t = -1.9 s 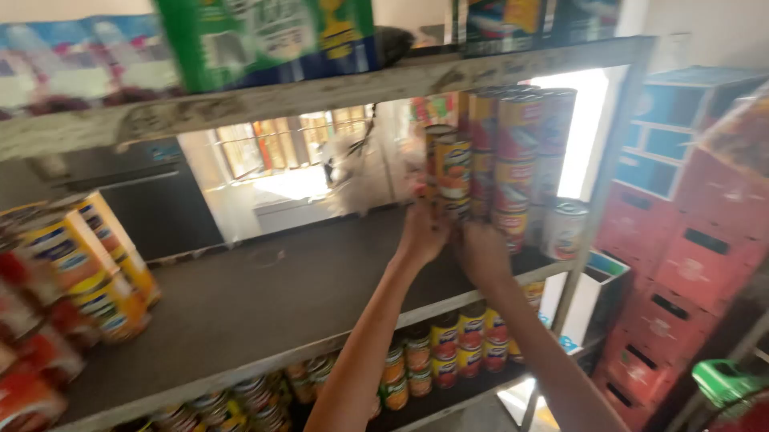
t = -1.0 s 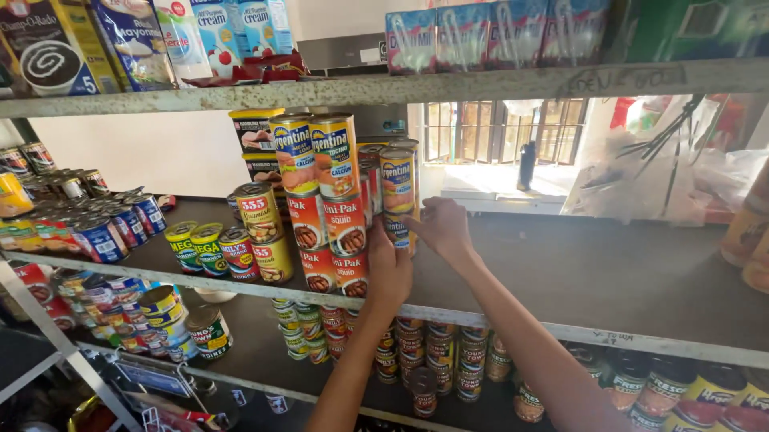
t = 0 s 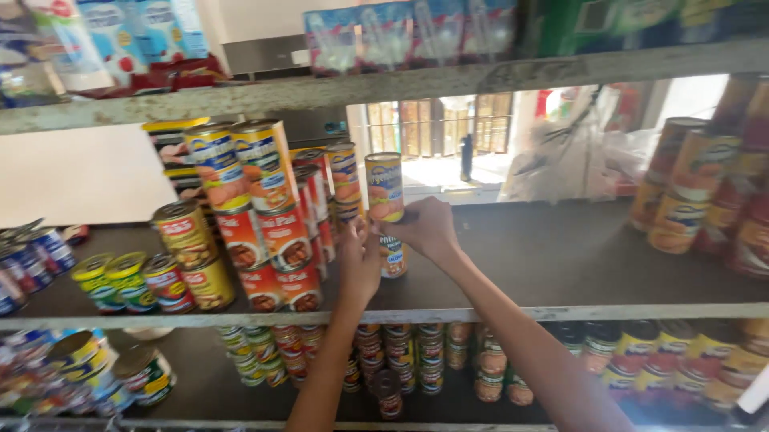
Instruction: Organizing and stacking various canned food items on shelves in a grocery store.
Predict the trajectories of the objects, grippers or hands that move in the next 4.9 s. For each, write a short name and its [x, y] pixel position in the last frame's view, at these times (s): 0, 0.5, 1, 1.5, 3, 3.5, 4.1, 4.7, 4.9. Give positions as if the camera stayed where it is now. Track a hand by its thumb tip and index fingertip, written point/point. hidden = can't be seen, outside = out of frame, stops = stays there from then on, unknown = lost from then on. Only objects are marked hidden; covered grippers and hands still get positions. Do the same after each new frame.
two-can stack of yellow Argentina cans: [387, 216] [628, 224] [751, 222] [766, 215] outside [756, 208] stops
two-can stack of yellow Argentina cans: [345, 190] [345, 190] [345, 190] [345, 190] [345, 190] [345, 190] [357, 195] [395, 208] [468, 220]
left hand: [375, 228]/[367, 217] [614, 232]/[604, 216] [740, 236]/[720, 221] [756, 229]/[739, 216] [754, 226]/[729, 209] [468, 218]/[458, 222] [348, 207]/[357, 199] [374, 214]/[364, 208] [457, 220]/[457, 209]
right hand: [378, 228]/[400, 221] [623, 247]/[627, 233] [750, 239]/[755, 222] [738, 260]/[765, 249] [756, 259]/outside [492, 233]/[494, 230] [356, 210]/[371, 200] [388, 217]/[398, 210] [471, 230]/[471, 219]

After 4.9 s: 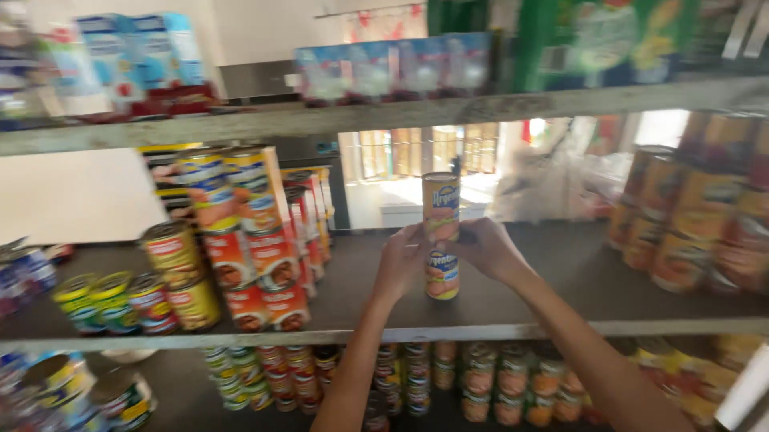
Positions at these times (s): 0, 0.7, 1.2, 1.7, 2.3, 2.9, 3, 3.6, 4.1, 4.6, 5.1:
two-can stack of yellow Argentina cans: [630, 198] [630, 198] [630, 198] [630, 198] [630, 198] [615, 194] [615, 196] [606, 198] [617, 185] [626, 175] [626, 175]
two-can stack of yellow Argentina cans: [442, 236] [699, 249] [718, 250] [727, 248] [741, 242] stops
left hand: [430, 237]/[430, 226] [689, 255]/[668, 258] [714, 255]/[700, 253] [715, 257]/[703, 247] [598, 239]/[594, 235] [605, 232]/[607, 212] [602, 222]/[606, 211] [598, 235]/[593, 208] [611, 247]/[600, 205] [630, 247]/[627, 234] [617, 217]/[621, 226]
right hand: [443, 246]/[444, 235] [703, 264]/[696, 253] [717, 266]/[706, 246] [714, 272]/[719, 252] [679, 281]/[695, 276] [571, 260]/[581, 257] [572, 258]/[578, 256] [561, 255]/[571, 249] [592, 272]/[595, 265] [608, 267]/[621, 266] [605, 262]/[612, 257]

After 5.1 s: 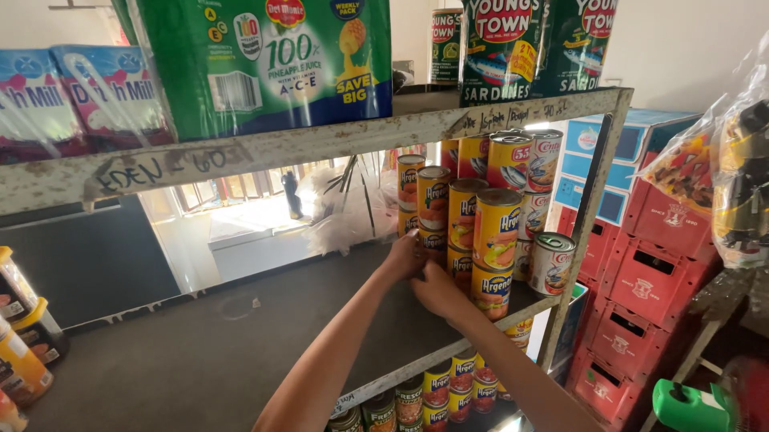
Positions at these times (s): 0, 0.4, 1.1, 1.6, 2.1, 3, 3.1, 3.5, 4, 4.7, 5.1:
two-can stack of yellow Argentina cans: [463, 240] [463, 240] [463, 240] [462, 241] [460, 238] [444, 232] [444, 231] [441, 231] [455, 213] stops
two-can stack of yellow Argentina cans: [495, 257] [495, 257] [495, 257] [493, 256] [490, 254] [471, 247] [472, 247] [472, 246] [473, 246] [477, 231] [477, 231]
left hand: [421, 230]/[426, 236] [424, 253]/[418, 238] [445, 278]/[431, 246] [464, 252]/[452, 239] [457, 247]/[453, 238] [443, 243]/[436, 233] [436, 241]/[434, 229] [440, 245]/[433, 233] [472, 258]/[461, 246] [379, 331]/[368, 323] outside
right hand: [414, 279]/[420, 272] [407, 277]/[412, 267] [447, 304]/[446, 287] [482, 274]/[509, 251] [478, 267]/[499, 254] [463, 259]/[484, 246] [461, 259]/[482, 242] [460, 258]/[483, 242] [470, 289]/[489, 282] [434, 315]/[441, 309] outside

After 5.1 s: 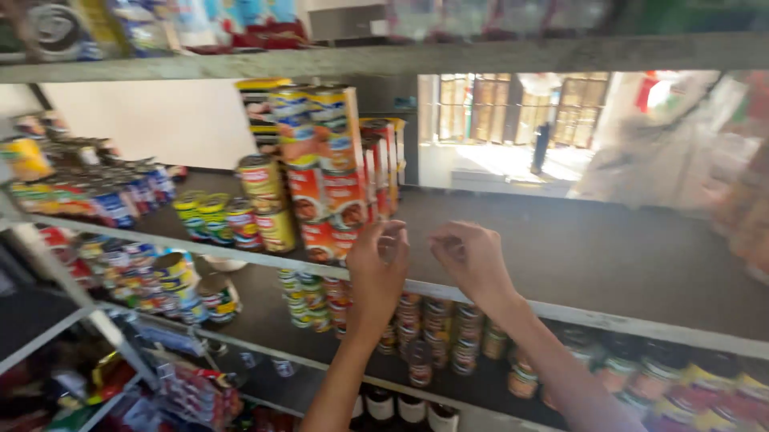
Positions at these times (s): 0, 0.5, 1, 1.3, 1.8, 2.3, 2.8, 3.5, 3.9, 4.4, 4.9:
yellow Argentina meat loaf can: [296, 125] [281, 118] [292, 136] [491, 204] [765, 287] outside outside outside outside outside outside
yellow Argentina tocino can: [336, 128] [324, 118] [373, 129] [593, 142] outside outside outside outside outside outside outside
left hand: [402, 233]/[399, 224] [298, 144]/[276, 125] [321, 162]/[271, 132] [511, 241]/[488, 179] outside/[759, 265] outside outside outside outside outside outside
right hand: [431, 243]/[432, 237] [301, 150]/[345, 143] [355, 169]/[376, 123] [558, 184]/[581, 146] outside outside outside outside outside outside outside

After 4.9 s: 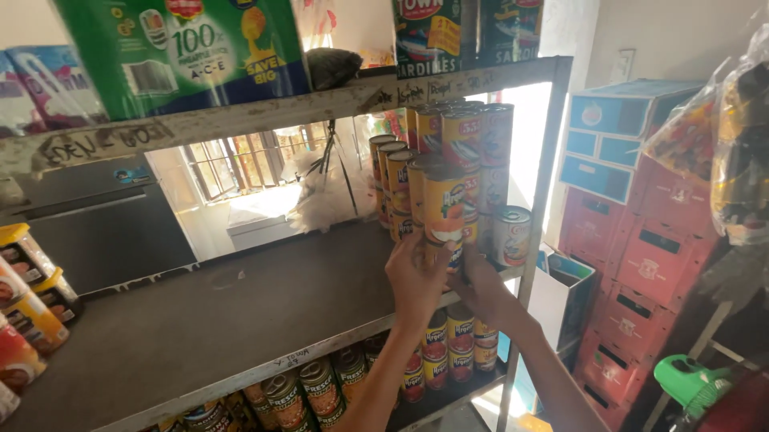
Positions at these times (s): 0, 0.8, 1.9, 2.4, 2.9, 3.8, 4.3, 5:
left hand: [450, 245]/[432, 229] [456, 243]/[436, 231] [438, 247]/[428, 235] [416, 251]/[410, 239] [358, 200]/[379, 213] [376, 178]/[393, 177] [380, 189]/[378, 183] [85, 379]/[116, 369]
right hand: [449, 277]/[458, 248] [453, 276]/[464, 258] [452, 243]/[462, 208] [464, 239]/[476, 207] [383, 255]/[376, 219] [376, 236]/[367, 207] [373, 239]/[362, 207] [176, 354]/[166, 333]

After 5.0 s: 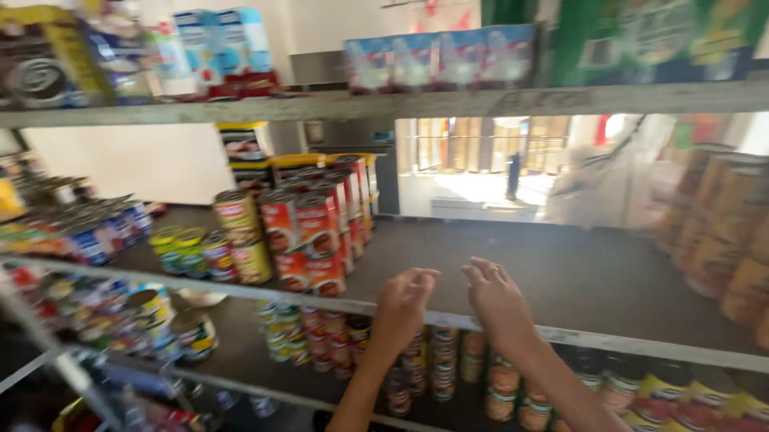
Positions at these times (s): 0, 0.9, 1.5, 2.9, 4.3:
two-can stack of red Uni-Pak squid cans: [322, 245] [323, 244] [542, 249] [658, 260] [484, 233]
left hand: [428, 276]/[438, 278] [287, 274]/[311, 269] [505, 261]/[502, 251] [648, 269]/[630, 251] [478, 243]/[478, 228]
right hand: [472, 286]/[469, 266] [308, 254]/[324, 242] [533, 264]/[546, 254] [651, 290]/[676, 259] [482, 255]/[492, 227]

